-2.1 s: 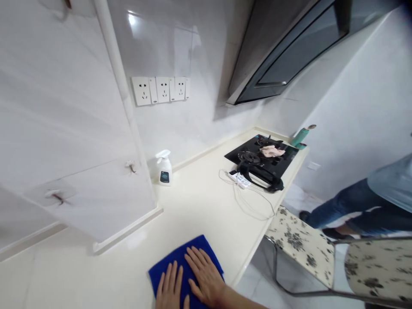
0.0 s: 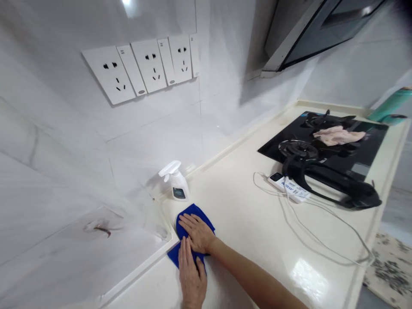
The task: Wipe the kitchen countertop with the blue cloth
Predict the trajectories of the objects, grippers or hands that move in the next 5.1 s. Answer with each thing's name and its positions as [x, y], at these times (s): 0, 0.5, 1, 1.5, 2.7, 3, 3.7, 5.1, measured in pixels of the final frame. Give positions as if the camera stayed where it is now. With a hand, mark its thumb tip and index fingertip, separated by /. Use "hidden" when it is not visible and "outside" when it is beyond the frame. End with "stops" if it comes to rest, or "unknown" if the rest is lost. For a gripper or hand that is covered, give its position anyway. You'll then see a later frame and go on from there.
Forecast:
blue cloth: [191, 236] [198, 251] outside outside outside outside outside outside
left hand: [195, 257]/[188, 239] [199, 274]/[196, 254] outside/[228, 290] outside outside outside outside outside
right hand: [186, 238]/[179, 221] [194, 251]/[190, 230] outside outside outside outside outside outside

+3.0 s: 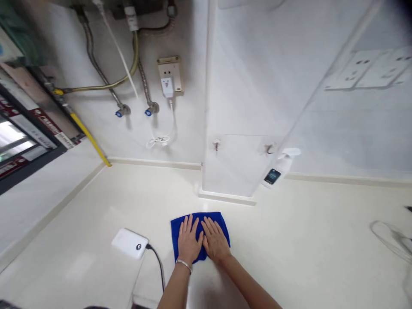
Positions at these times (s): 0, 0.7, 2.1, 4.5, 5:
blue cloth: [200, 235] [179, 195] [180, 205] [248, 256] [248, 259]
white power bank with black cable: [131, 243] [131, 243] [131, 243] [109, 249] [91, 252]
left hand: [199, 232]/[198, 218] [180, 191]/[181, 183] [180, 201]/[182, 193] [114, 258]/[95, 241] [102, 256]/[82, 245]
right hand: [206, 236]/[201, 222] [182, 194]/[184, 185] [183, 206]/[184, 193] [253, 263]/[252, 245] [253, 262]/[252, 243]

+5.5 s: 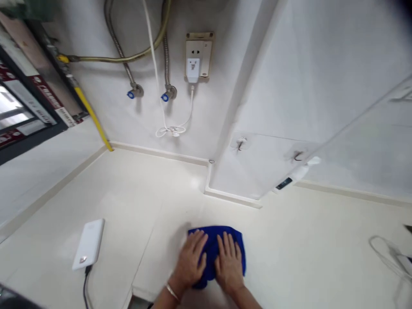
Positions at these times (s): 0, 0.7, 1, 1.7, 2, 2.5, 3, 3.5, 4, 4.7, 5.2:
blue cloth: [216, 253] [257, 261] [272, 264] [292, 250] [298, 244] [269, 259] [183, 206] [190, 176] [189, 176] [206, 220] [282, 283]

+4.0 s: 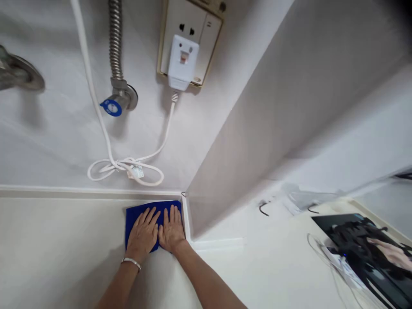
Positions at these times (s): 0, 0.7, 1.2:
blue cloth: [155, 225] outside outside
left hand: [154, 225]/[160, 211] outside/[201, 290] outside
right hand: [158, 227]/[166, 209] outside/[209, 290] outside

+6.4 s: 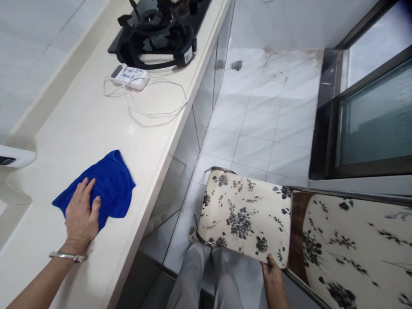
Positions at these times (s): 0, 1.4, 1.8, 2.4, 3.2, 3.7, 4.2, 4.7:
blue cloth: [100, 191] [88, 199] [87, 197] [95, 196] [118, 198] [121, 237] outside outside
left hand: [99, 197]/[95, 178] [93, 203]/[83, 183] [95, 203]/[83, 183] [96, 196]/[76, 178] [109, 201]/[102, 185] [111, 255]/[99, 237] outside outside

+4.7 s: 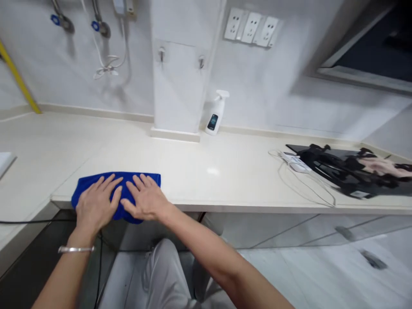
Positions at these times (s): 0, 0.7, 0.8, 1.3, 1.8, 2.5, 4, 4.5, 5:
blue cloth: [119, 194] [220, 197] [236, 197] [292, 198] [267, 200] [116, 203] [139, 202] [90, 205] [121, 205]
left hand: [122, 189]/[123, 179] [219, 201]/[233, 191] [238, 202]/[254, 192] [300, 202]/[314, 192] [270, 213]/[270, 198] [106, 205]/[117, 196] [135, 212]/[138, 198] [76, 204]/[85, 195] [107, 209]/[102, 194]
right hand: [122, 204]/[129, 183] [232, 211]/[229, 195] [247, 210]/[246, 194] [307, 206]/[307, 191] [275, 210]/[277, 195] [126, 214]/[117, 198] [153, 210]/[141, 200] [95, 215]/[89, 197] [137, 210]/[123, 199]

